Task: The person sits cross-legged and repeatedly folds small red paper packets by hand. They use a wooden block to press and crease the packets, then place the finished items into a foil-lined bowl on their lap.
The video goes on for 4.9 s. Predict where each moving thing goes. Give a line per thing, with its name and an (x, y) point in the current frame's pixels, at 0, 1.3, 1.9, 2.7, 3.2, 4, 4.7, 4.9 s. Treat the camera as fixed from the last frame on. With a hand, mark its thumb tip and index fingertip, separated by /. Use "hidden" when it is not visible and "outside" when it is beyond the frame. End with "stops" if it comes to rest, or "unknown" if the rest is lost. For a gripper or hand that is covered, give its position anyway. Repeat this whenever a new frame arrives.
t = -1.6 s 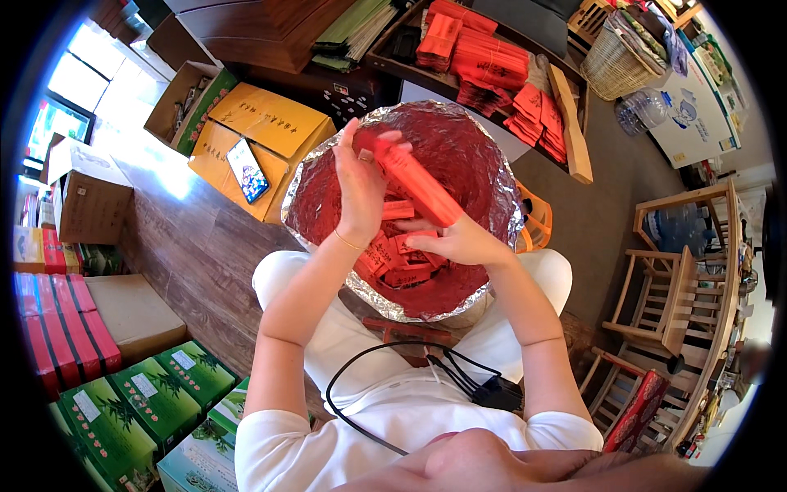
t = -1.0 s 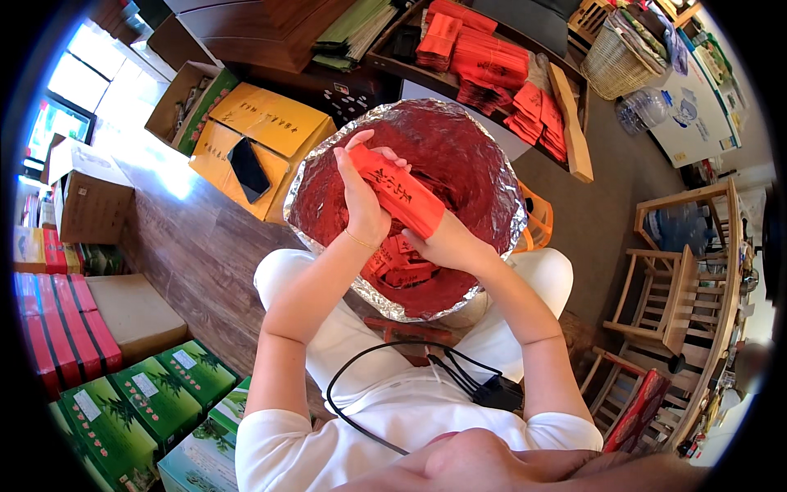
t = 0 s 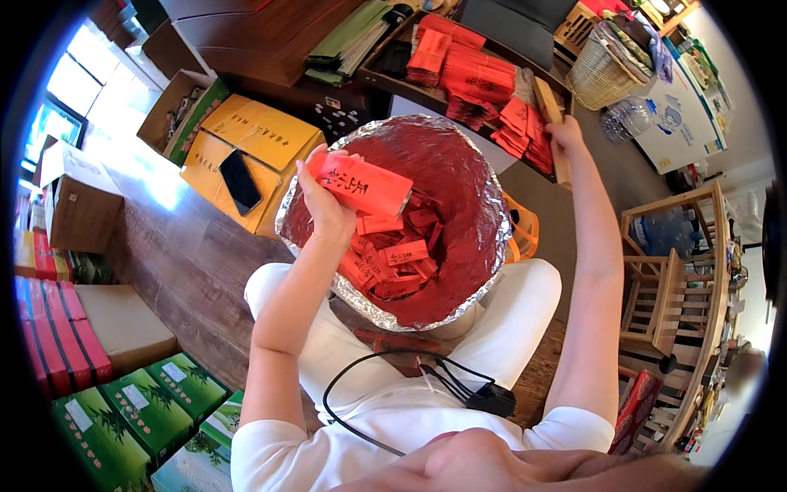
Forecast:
red paper packet: (363, 184) (387, 203) (403, 198) (400, 204) (400, 209) (405, 203) (407, 204) (412, 200)
long wooden block: (555, 130) (473, 220) (482, 210) (477, 214) (478, 217) (483, 215) stops
left hand: (295, 164)/(322, 149) (335, 182)/(341, 165) (355, 168)/(351, 192) (357, 171)/(348, 197) (359, 172)/(354, 199) (361, 171)/(359, 198) (367, 167)/(369, 191) (371, 169)/(372, 192)
right hand: (541, 123)/(552, 120) (466, 225)/(461, 202) (475, 217)/(470, 195) stops

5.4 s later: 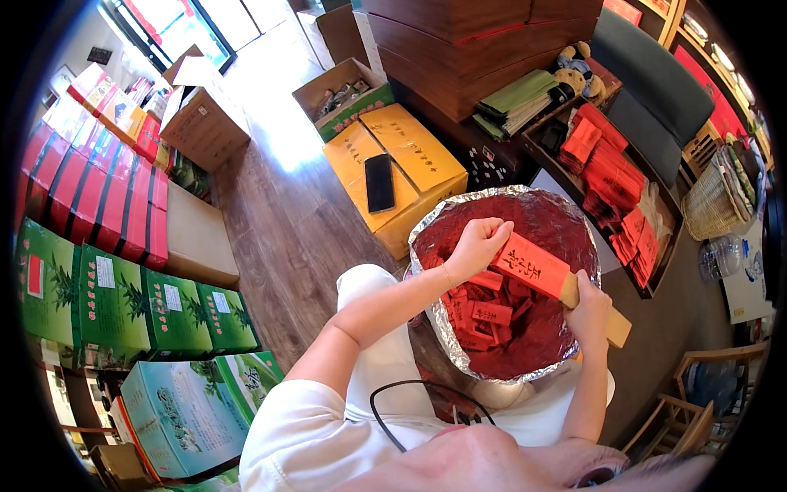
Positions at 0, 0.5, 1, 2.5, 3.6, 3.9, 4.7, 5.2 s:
long wooden block: (580, 300) (582, 302) (587, 301) (579, 312) (661, 238) stops
stack of red paper packets: (642, 237) (642, 237) (642, 237) (642, 237) (642, 237) (642, 237) (664, 238) (551, 245)
left hand: (509, 225)/(501, 245) (503, 217)/(495, 239) (506, 226)/(503, 230) (503, 224)/(493, 241) (500, 249)/(490, 250) (505, 258)/(494, 258) (515, 256)/(512, 259) (535, 229)/(572, 247)
right hand: (569, 302)/(577, 281) (566, 303)/(575, 283) (577, 301)/(581, 283) (563, 314)/(572, 295) (650, 233)/(666, 219) (620, 281)/(644, 239) (656, 263)/(667, 246) (536, 303)/(551, 265)

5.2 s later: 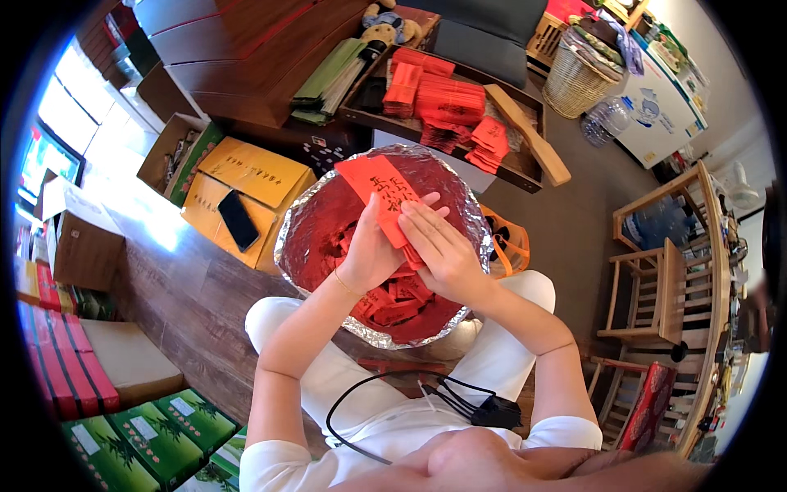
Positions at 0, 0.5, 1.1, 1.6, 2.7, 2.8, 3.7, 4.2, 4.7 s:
stack of red paper packets: (387, 200) (385, 204) (389, 204) (381, 195) (388, 202) (389, 203) (380, 202) (373, 207) (366, 203)
few red paper packets: hidden hidden hidden hidden hidden hidden (411, 183) (446, 172) (434, 167)
left hand: (372, 193)/(424, 187) (406, 226)/(406, 207) (394, 216)/(401, 206) (394, 218)/(396, 206) (378, 207)/(389, 200) (378, 207)/(388, 199) (382, 210)/(390, 204) (367, 204)/(375, 199) (349, 209)/(355, 202)
right hand: (416, 256)/(406, 216) (399, 206)/(412, 192) (405, 210)/(417, 200) (402, 205)/(415, 196) (410, 199)/(414, 204) (413, 197)/(414, 199) (406, 206)/(420, 201) (451, 175)/(452, 161) (402, 198)/(416, 193)

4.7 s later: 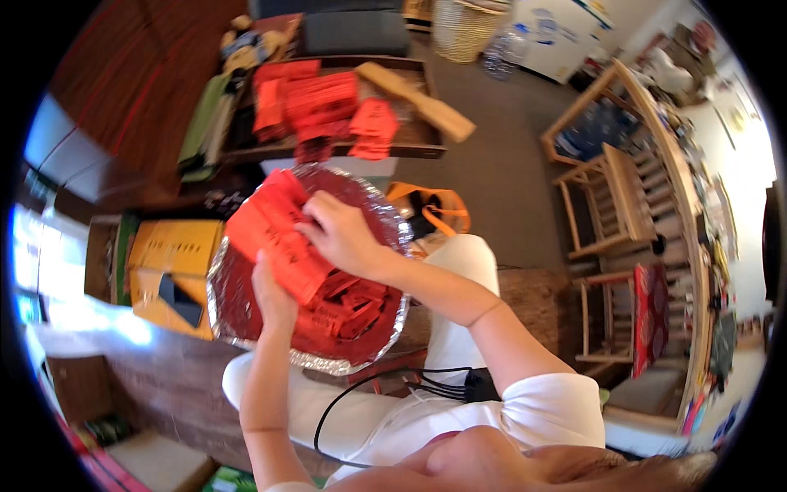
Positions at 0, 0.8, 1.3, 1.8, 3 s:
few red paper packets: (321, 181) (299, 181) (295, 211) (315, 187) (305, 203)
left hand: (264, 252)/(270, 240) (251, 243)/(268, 227) (279, 245)/(288, 231) (265, 241)/(283, 226) (276, 242)/(284, 231)
right hand: (302, 225)/(314, 215) (319, 205)/(307, 199) (302, 240)/(315, 229) (322, 199)/(329, 188) (307, 227)/(312, 220)

